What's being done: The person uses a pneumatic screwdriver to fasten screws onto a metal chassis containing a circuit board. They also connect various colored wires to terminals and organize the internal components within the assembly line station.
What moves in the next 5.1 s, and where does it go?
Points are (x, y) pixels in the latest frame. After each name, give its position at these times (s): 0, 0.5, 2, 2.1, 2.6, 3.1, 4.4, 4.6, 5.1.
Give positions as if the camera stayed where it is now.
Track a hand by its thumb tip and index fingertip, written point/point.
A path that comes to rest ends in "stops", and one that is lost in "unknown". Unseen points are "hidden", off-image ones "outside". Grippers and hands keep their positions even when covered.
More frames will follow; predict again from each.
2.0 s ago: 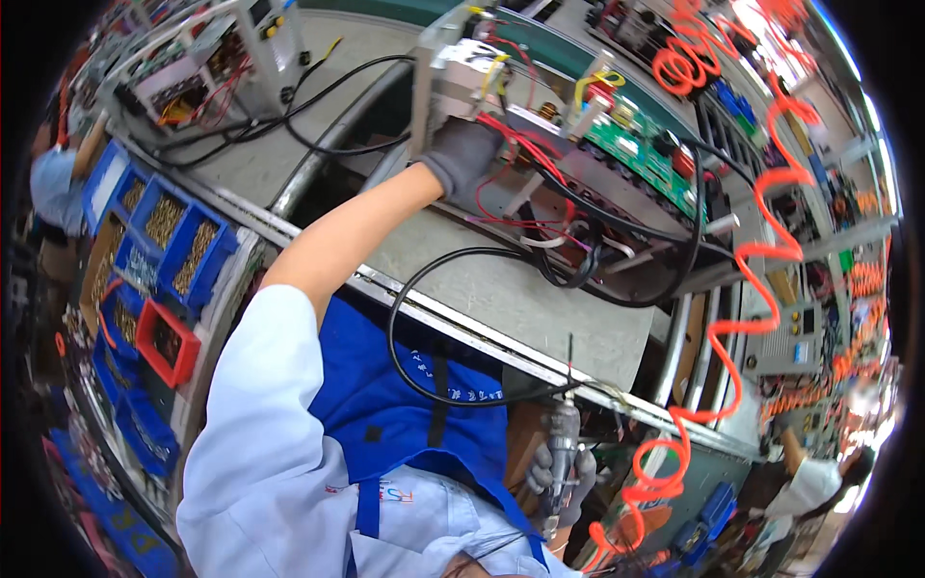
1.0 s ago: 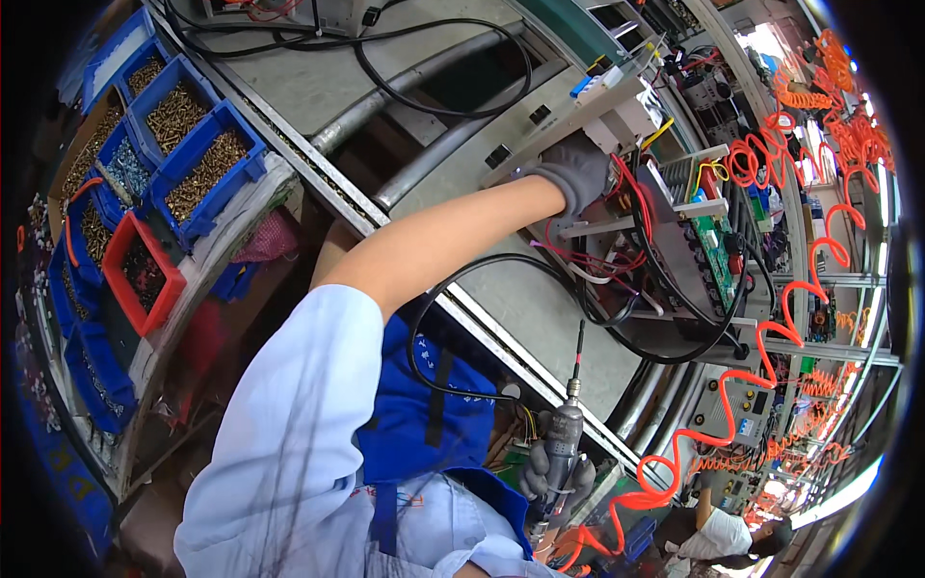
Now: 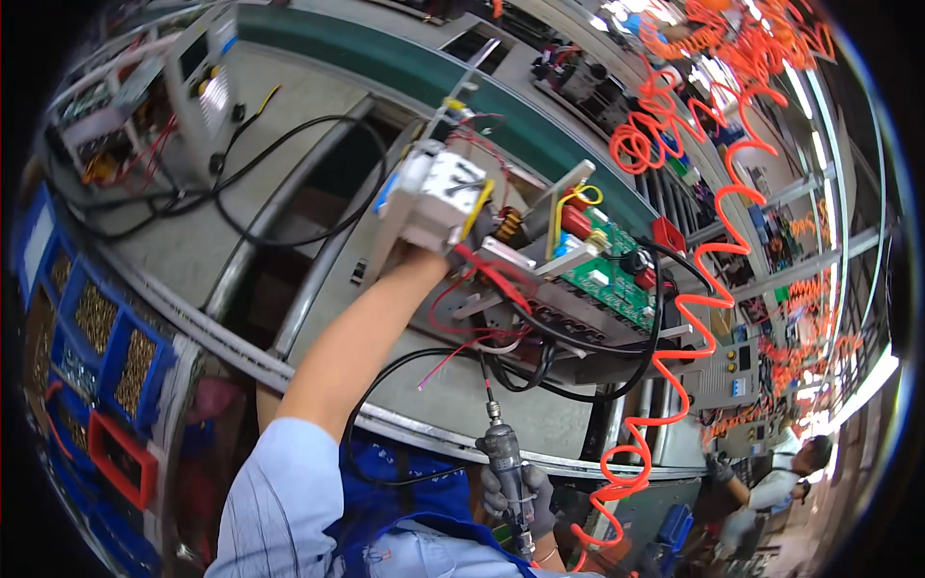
metal chassis with green circuit board: (528, 275) (528, 275) (528, 275) (528, 275) (528, 275) (528, 275) (528, 275) (528, 275) (472, 235)
pneumatic screwdriver with orange hose: (504, 460) (487, 422) (483, 412) (483, 412) (483, 410) (483, 408) (598, 460) (623, 443) hidden
left hand: (476, 198)/(471, 196) (483, 205)/(481, 199) (429, 199)/(422, 191) (434, 197)/(426, 189) (443, 193)/(434, 180) (442, 195)/(430, 178) (398, 251)/(395, 222) (277, 167)/(282, 141) (356, 90)/(392, 110)
right hand: (535, 468)/(487, 454) (493, 441)/(473, 421) (497, 427)/(466, 406) (498, 427)/(466, 406) (499, 424)/(468, 406) (498, 423)/(466, 404) (605, 454)/(595, 454) (611, 432)/(606, 437) (583, 286)/(627, 234)

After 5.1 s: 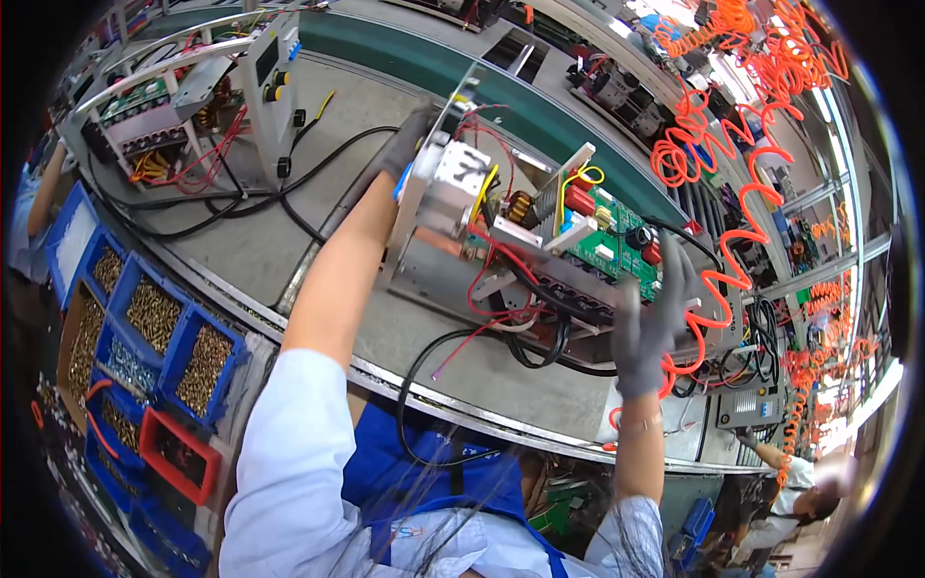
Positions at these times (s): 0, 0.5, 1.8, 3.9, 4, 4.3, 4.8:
metal chassis with green circuit board: (528, 238) (559, 311) (587, 376) (594, 372) (593, 371) (606, 368) (610, 361)
left hand: (420, 101)/(453, 121) (393, 256)/(433, 240) (525, 295)/(511, 289) (513, 308)/(508, 313) (512, 304)/(505, 312) (523, 294)/(514, 313) (517, 304)/(510, 296)
right hand: (633, 288)/(670, 245) (650, 263)/(658, 232) (560, 248)/(558, 249) (580, 205)/(571, 208) (579, 203)/(570, 207) (585, 203)/(575, 209) (577, 191)/(570, 197)

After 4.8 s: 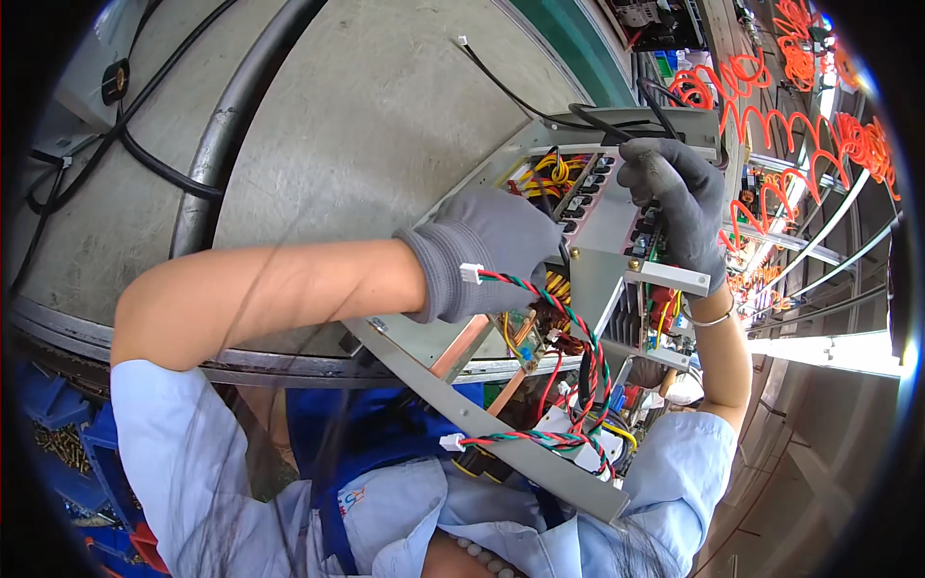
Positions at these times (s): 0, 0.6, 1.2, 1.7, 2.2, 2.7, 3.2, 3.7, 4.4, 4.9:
metal chassis with green circuit board: (578, 296) (574, 295) (578, 298) (577, 293) (577, 294) (582, 294) (582, 298) (576, 292) (576, 307) (597, 373)
left hand: (519, 278)/(506, 259) (512, 262)/(490, 276) (512, 276)/(503, 261) (503, 280)/(528, 256) (529, 280)/(533, 261) (531, 283)/(497, 289) (527, 279)/(529, 284) (534, 280)/(498, 295) (499, 302)/(468, 277) (459, 519)/(312, 465)
right hand: (651, 160)/(626, 150) (648, 157)/(623, 147) (651, 162)/(627, 152) (657, 161)/(633, 151) (659, 158)/(634, 151) (661, 165)/(637, 156) (659, 156)/(633, 149) (649, 157)/(624, 150) (652, 154)/(622, 147) (674, 120)/(637, 87)

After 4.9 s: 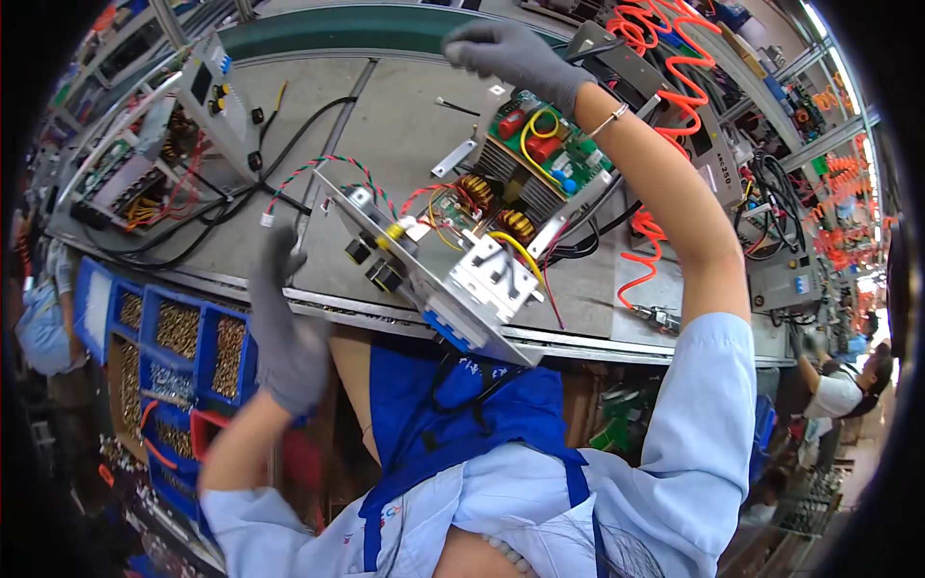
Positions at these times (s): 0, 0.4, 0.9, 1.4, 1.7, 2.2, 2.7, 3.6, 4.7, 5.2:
metal chassis with green circuit board: (499, 217) (477, 182) (460, 142) (448, 149) (466, 134) (461, 147) stops
pneumatic screwdriver with orange hose: (668, 321) (668, 321) (668, 321) (668, 321) (668, 321) (662, 317) (643, 327) (493, 375) stops
left hand: (348, 299)/(282, 230) (452, 320)/(425, 289) (389, 291)/(339, 262) (382, 254)/(360, 245) (363, 227)/(349, 221) (442, 326)/(419, 301) (584, 384)/(576, 318) (217, 380)/(216, 374) (384, 285)/(384, 269) (381, 285)/(379, 275)
right hand: (450, 54)/(451, 58) (610, 297)/(603, 281) (383, 224)/(382, 213) (370, 213)/(364, 205) (391, 217)/(394, 211) (660, 333)/(670, 303) (613, 342)/(611, 320) (525, 376)/(475, 369) (527, 406)/(475, 356) (530, 396)/(473, 362)

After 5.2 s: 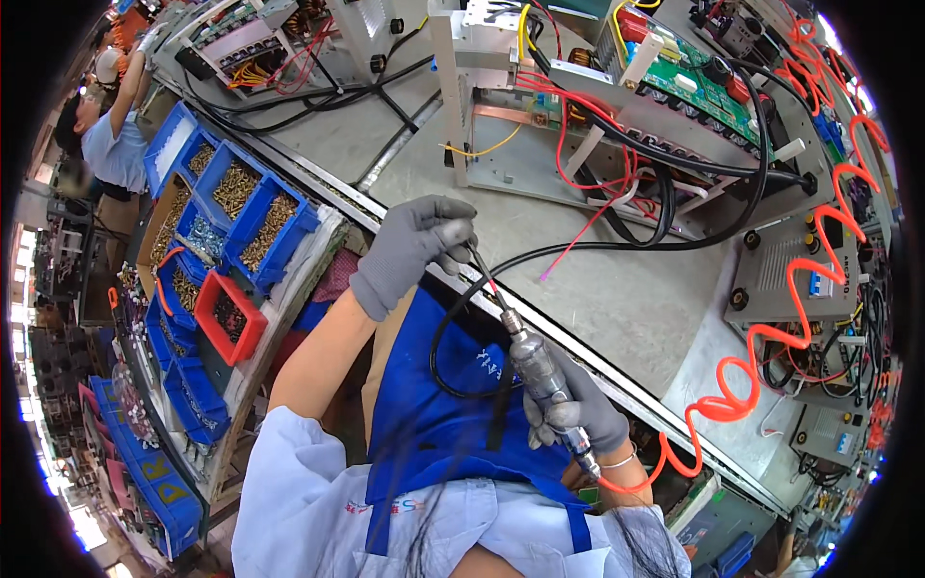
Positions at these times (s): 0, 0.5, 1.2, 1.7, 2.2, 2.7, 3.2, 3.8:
pneumatic screwdriver with orange hose: (541, 376) (538, 380) (614, 376) (559, 339) (537, 313) (525, 310) (502, 304) (475, 299)
small brass screw: (468, 244) (471, 251) (572, 210) (525, 212) (515, 191) (514, 182) stops
thin yellow wire: (488, 149) (488, 149) (510, 132) (504, 147) (495, 143) (493, 142) (499, 142) (505, 142)
left hand: (465, 222)/(468, 214) (472, 237)/(476, 223) (481, 173)/(485, 137) (491, 184)/(493, 177) (479, 180)/(479, 168) (480, 178)/(479, 163) (489, 179)/(486, 169) (496, 176)/(498, 164)
right hand: (559, 420)/(520, 353) (565, 417)/(522, 355) (624, 414)/(573, 344) (546, 364)/(531, 310) (522, 335)/(517, 285) (509, 332)/(507, 283) (481, 319)/(498, 269) (463, 315)/(482, 269)

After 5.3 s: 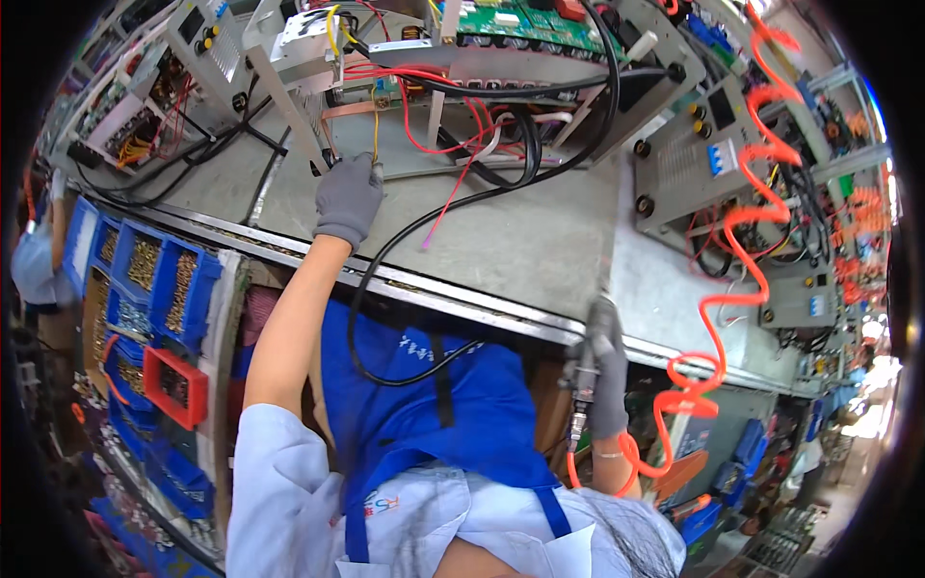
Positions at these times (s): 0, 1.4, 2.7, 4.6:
pneumatic screwdriver with orange hose: (593, 354) (685, 321) stops
thick black cable: (523, 162) (506, 163) (534, 166) (550, 158)
left hand: (376, 173)/(372, 157) (355, 92)/(373, 88) (475, 156)/(501, 167) (543, 103)/(523, 88)
right hand: (598, 340)/(601, 312) (504, 127)/(502, 83) (565, 142)/(556, 154) (572, 124)/(545, 132)

